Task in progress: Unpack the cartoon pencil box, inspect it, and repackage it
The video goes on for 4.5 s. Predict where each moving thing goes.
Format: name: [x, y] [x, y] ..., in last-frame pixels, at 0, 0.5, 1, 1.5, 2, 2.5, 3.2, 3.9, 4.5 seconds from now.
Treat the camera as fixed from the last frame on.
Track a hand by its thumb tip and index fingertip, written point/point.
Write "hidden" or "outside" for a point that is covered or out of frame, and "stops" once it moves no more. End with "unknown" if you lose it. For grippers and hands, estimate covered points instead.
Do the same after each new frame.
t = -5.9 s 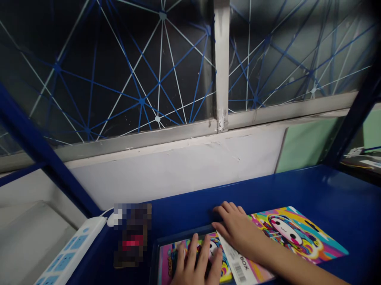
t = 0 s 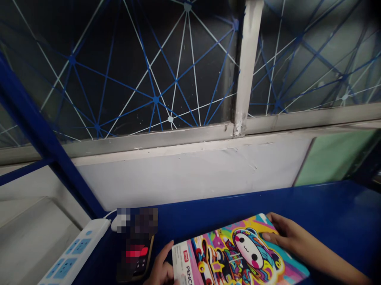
cartoon printed backing card: [235, 255] [231, 256] [231, 253] [257, 246] [261, 249] [263, 244] [296, 245] [295, 239] [284, 212]
colorful cartoon pencil box: hidden hidden hidden [195, 268] [195, 262] [193, 245] [211, 248] [209, 243] [214, 238]
clear plastic blister tray: hidden hidden hidden [188, 271] [187, 259] [186, 241] [205, 246] [204, 241] [214, 242]
right hand: [263, 233]/[261, 230] [266, 234]/[257, 225] [261, 230]/[251, 224] [277, 223]/[272, 225] [252, 265]/[241, 225] [248, 270]/[226, 243] [264, 284]/[233, 239] [267, 252]/[244, 242] [274, 227]/[255, 219]

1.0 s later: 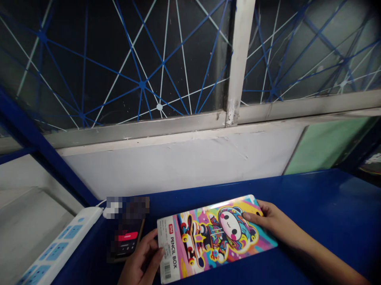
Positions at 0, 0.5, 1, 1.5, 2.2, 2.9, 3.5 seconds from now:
cartoon printed backing card: [215, 237] [242, 230] [243, 233] [247, 229] [276, 230] [276, 224] [270, 200]
colorful cartoon pencil box: hidden [179, 250] [180, 245] [181, 230] [197, 233] [195, 229] [199, 224]
clear plastic blister tray: hidden [172, 253] [173, 243] [174, 226] [192, 231] [190, 226] [199, 227]
right hand: [245, 216]/[236, 211] [262, 209]/[257, 212] [234, 248]/[226, 212] [230, 251]/[212, 228] [243, 264]/[218, 224] [249, 236]/[228, 227] [260, 214]/[242, 207]

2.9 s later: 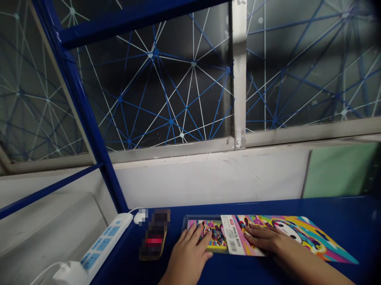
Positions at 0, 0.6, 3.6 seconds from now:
cartoon printed backing card: [285, 237] [281, 217] hidden
colorful cartoon pencil box: [211, 236] [215, 232] [220, 238]
clear plastic blister tray: [207, 234] [215, 234] [226, 236]
left hand: [213, 256]/[213, 234] [212, 260]/[209, 234] [206, 263]/[212, 246]
right hand: [261, 248]/[241, 237] [272, 231]/[255, 223] unknown

